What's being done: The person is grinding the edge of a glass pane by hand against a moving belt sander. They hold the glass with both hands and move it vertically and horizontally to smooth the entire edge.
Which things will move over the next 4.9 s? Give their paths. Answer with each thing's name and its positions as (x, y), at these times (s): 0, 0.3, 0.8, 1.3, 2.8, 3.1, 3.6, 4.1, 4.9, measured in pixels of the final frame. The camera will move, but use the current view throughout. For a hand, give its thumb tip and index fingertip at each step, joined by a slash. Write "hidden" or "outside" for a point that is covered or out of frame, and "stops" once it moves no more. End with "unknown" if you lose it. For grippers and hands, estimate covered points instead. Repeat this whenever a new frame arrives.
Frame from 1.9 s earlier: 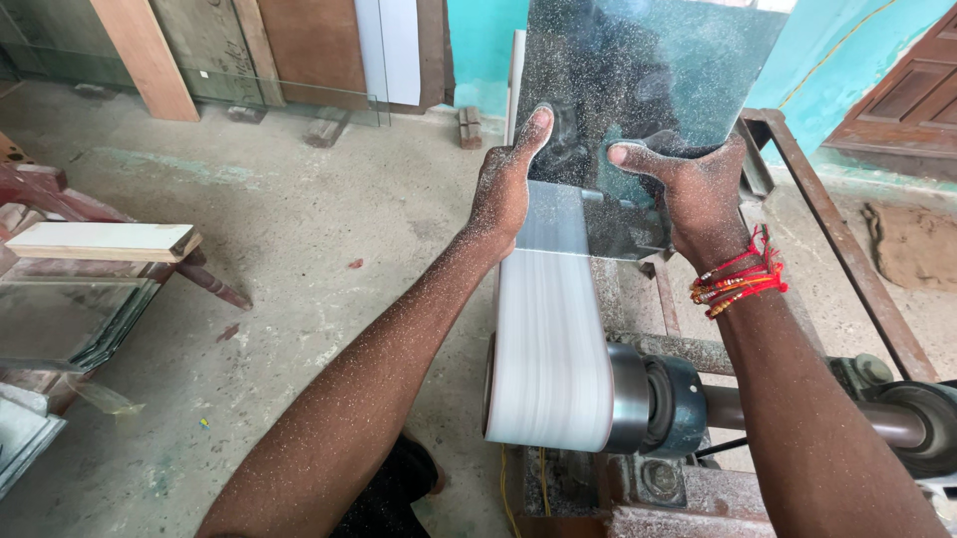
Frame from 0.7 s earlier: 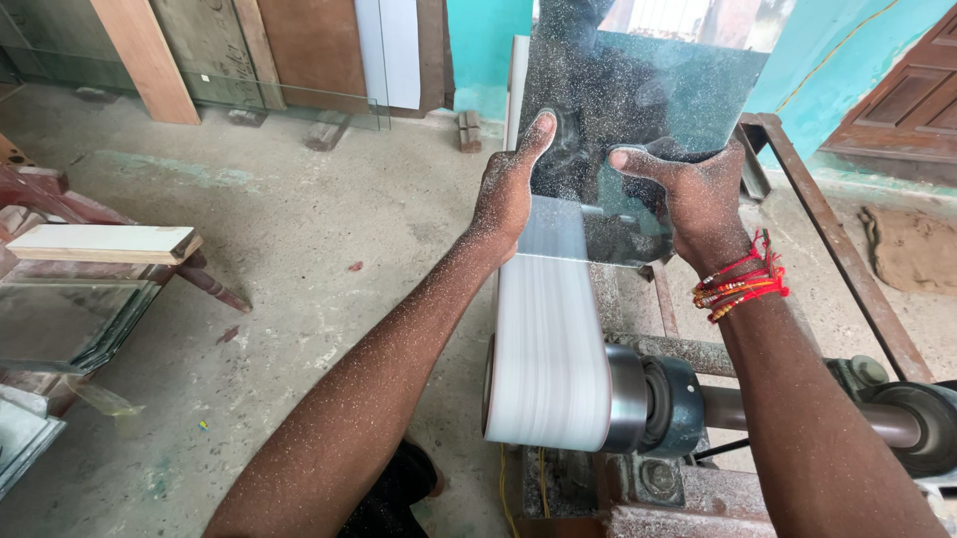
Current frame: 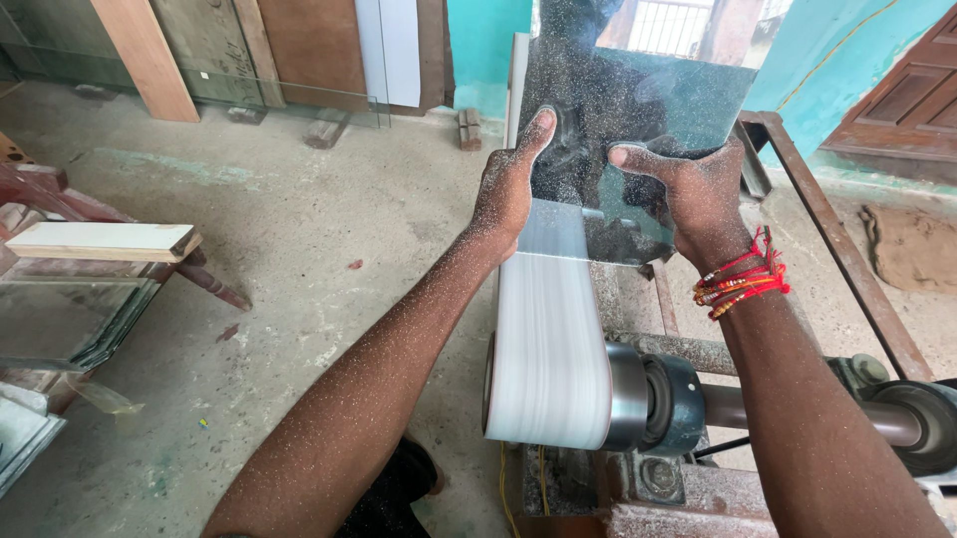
rectangular glass pane with clipped corners: (636, 102) (628, 101) (606, 102) (599, 102) (585, 105) stops
left hand: (552, 121)/(542, 134) (544, 123)/(537, 133) (522, 122)/(535, 141) (513, 125)/(522, 130) (502, 124)/(506, 128) (499, 123)/(506, 133) (499, 124)/(498, 129) (496, 124)/(511, 141) (496, 126)/(505, 139)
right hand: (616, 158)/(645, 115) (607, 159)/(634, 137) (588, 161)/(611, 128) (579, 161)/(606, 120) (568, 161)/(596, 121) (566, 163)/(589, 126) stops

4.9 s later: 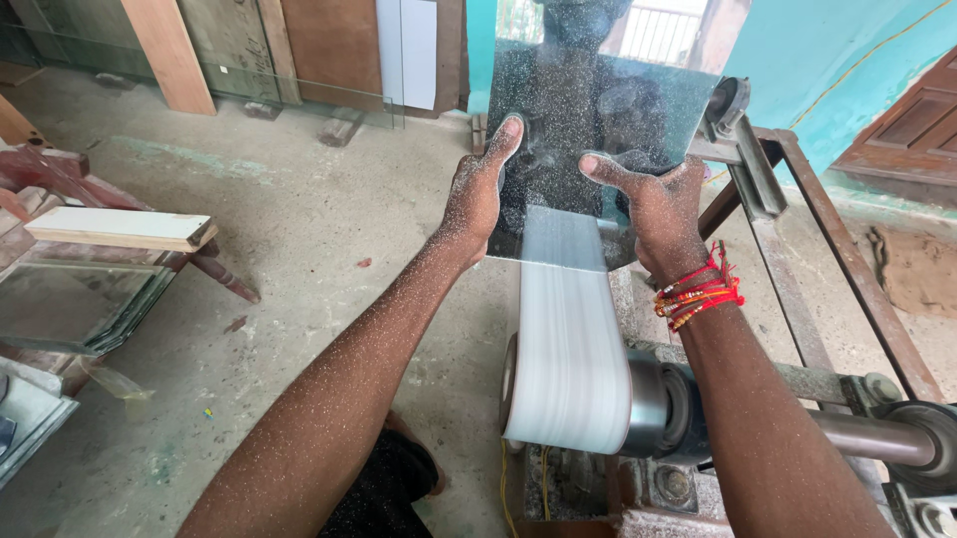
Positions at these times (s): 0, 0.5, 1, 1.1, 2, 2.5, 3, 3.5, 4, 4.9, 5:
rectangular glass pane with clipped corners: (601, 111) (601, 110) (606, 109) (607, 109) (629, 116) (646, 123) (654, 124) (655, 124) (655, 124) (619, 125) (615, 124)
left hand: (518, 127)/(524, 141) (517, 126)/(526, 142) (521, 125)/(526, 134) (523, 124)/(526, 133) (544, 128)/(545, 144) (561, 136)/(551, 152) (568, 136)/(564, 148) (571, 132)/(559, 146) (570, 135)/(558, 155) (534, 138)/(531, 144) (532, 138)/(534, 145)
right hand: (583, 167)/(610, 131) (584, 165)/(612, 131) (587, 165)/(614, 133) (589, 163)/(616, 133) (608, 169)/(633, 139) (629, 171)/(676, 149) (634, 174)/(675, 161) (636, 172)/(689, 153) (636, 174)/(676, 146) (603, 178)/(622, 162) (599, 177)/(619, 162)

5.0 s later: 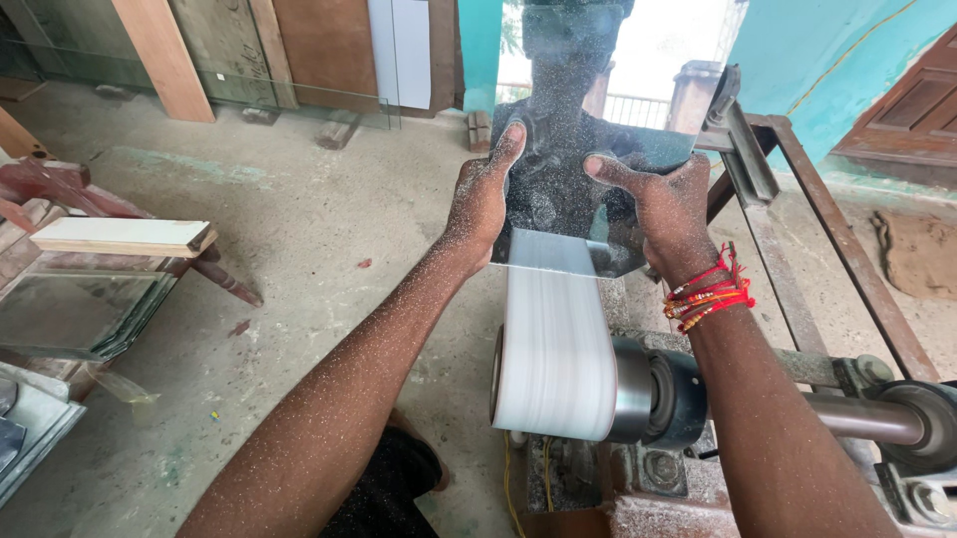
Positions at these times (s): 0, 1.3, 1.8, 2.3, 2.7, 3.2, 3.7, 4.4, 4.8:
rectangular glass pane with clipped corners: (604, 115) (631, 116) (655, 118) (639, 118) (607, 114) (592, 114) (594, 113) (631, 119) (649, 119)
left hand: (520, 132)/(525, 139) (545, 137)/(539, 146) (565, 134)/(566, 191) (547, 137)/(551, 150) (517, 138)/(534, 157) (501, 136)/(512, 147) (504, 136)/(515, 155) (543, 145)/(539, 155) (556, 141)/(559, 168)
right hand: (589, 169)/(609, 153) (613, 172)/(643, 139) (636, 174)/(656, 146) (619, 172)/(647, 138) (591, 172)/(614, 142) (577, 168)/(599, 139) (582, 168)/(600, 144) (611, 177)/(637, 148) (629, 176)/(652, 149)

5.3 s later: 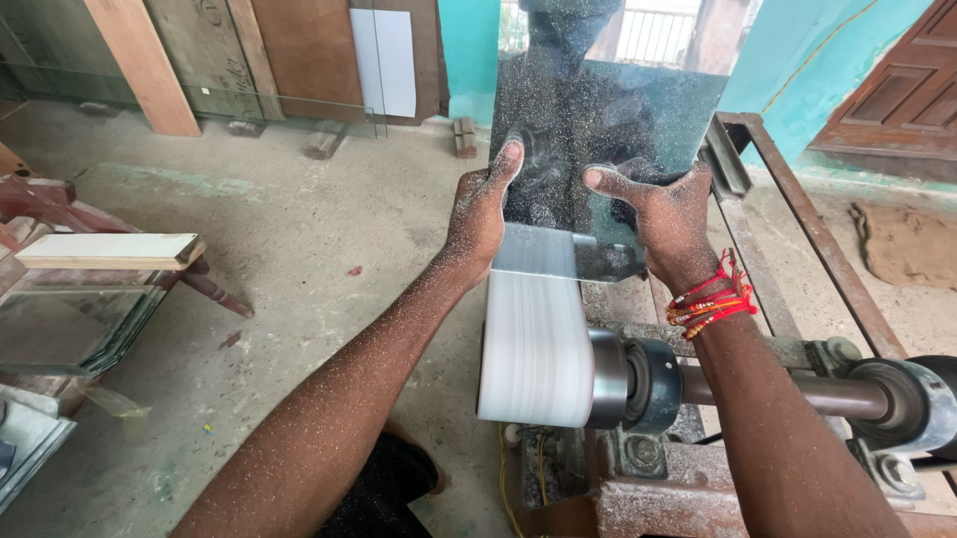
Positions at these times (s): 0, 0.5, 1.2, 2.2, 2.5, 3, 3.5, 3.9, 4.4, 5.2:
rectangular glass pane with clipped corners: (607, 124) (566, 121) (586, 124) (612, 127) (581, 124) (557, 126) (593, 131) (617, 135) (622, 138) (567, 132)
left hand: (517, 150)/(536, 176) (477, 153)/(505, 185) (494, 151)/(519, 187) (520, 152)/(540, 172) (488, 149)/(517, 167) (471, 151)/(495, 164) (508, 151)/(512, 164) (531, 152)/(538, 180) (528, 154)/(544, 191) (477, 156)/(505, 180)
right hand: (588, 179)/(616, 146) (551, 178)/(574, 146) (568, 182)/(590, 149) (596, 182)/(622, 151) (569, 181)/(590, 147) (552, 178)/(568, 149) (584, 181)/(601, 151) (606, 181)/(627, 160) (605, 187)/(633, 149) (557, 185)/(578, 151)

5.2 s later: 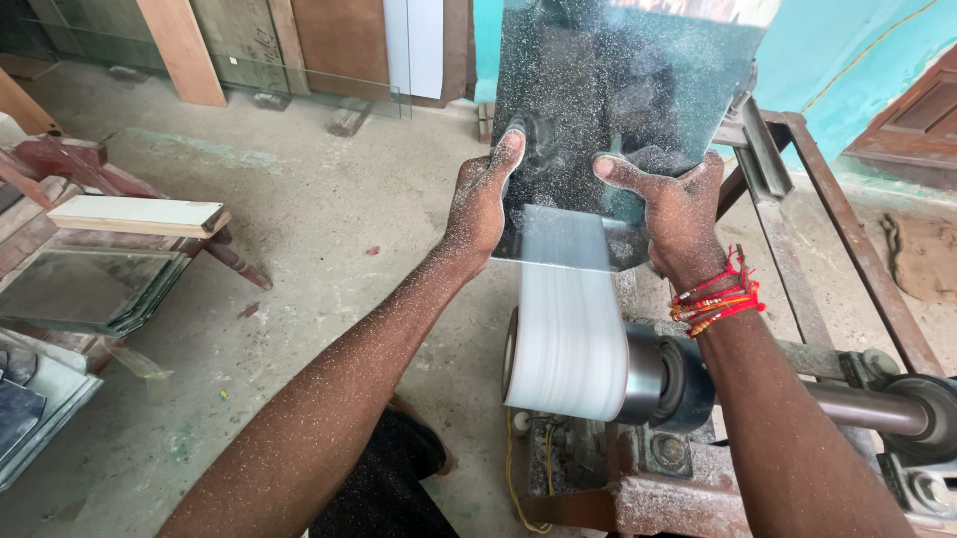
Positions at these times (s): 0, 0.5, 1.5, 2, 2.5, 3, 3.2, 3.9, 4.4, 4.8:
rectangular glass pane with clipped corners: (613, 114) (603, 112) (703, 104) (691, 94) (635, 80) (610, 75) (615, 76) (704, 94) (651, 84) (630, 89)
left hand: (517, 134)/(541, 162) (510, 130)/(536, 146) (597, 132)/(605, 177) (582, 126)/(587, 169) (534, 121)/(559, 152) (517, 117)/(541, 145) (524, 114)/(547, 150) (596, 123)/(587, 142) (546, 119)/(565, 149) (530, 119)/(543, 135)
right hand: (599, 169)/(623, 134) (591, 163)/(614, 132) (669, 173)/(701, 150) (658, 165)/(689, 137) (612, 154)/(633, 122) (595, 149)/(615, 117) (603, 147)/(622, 123) (670, 166)/(694, 139) (623, 156)/(643, 131) (607, 157)/(627, 131)

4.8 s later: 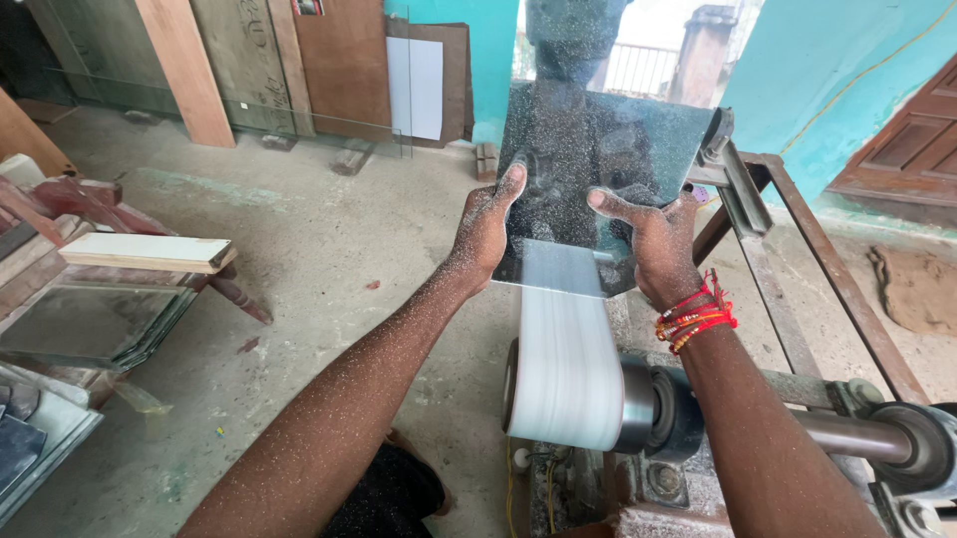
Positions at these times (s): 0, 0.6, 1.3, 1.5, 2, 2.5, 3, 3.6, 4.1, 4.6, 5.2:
rectangular glass pane with clipped corners: (612, 140) (595, 125) (584, 189) (583, 183) (600, 132) (627, 104) (619, 117) (708, 111) (716, 137) (709, 139) (688, 138)
left hand: (521, 167)/(534, 180) (532, 134)/(516, 158) (542, 163)/(537, 168) (539, 143)/(538, 158) (543, 180)/(542, 167) (543, 112)/(550, 118) (602, 112)/(561, 102) (517, 130)/(524, 135) (539, 146)/(541, 146) (537, 159)/(531, 153) (514, 158)/(520, 154)
right hand: (592, 201)/(611, 177) (614, 156)/(632, 144) (611, 204)/(618, 209) (616, 199)/(619, 203) (621, 148)/(620, 147) (659, 117)/(664, 116) (635, 137)/(633, 134) (815, 89)/(776, 99) (818, 130)/(762, 105) (796, 129)/(740, 116) (774, 122)/(736, 105)

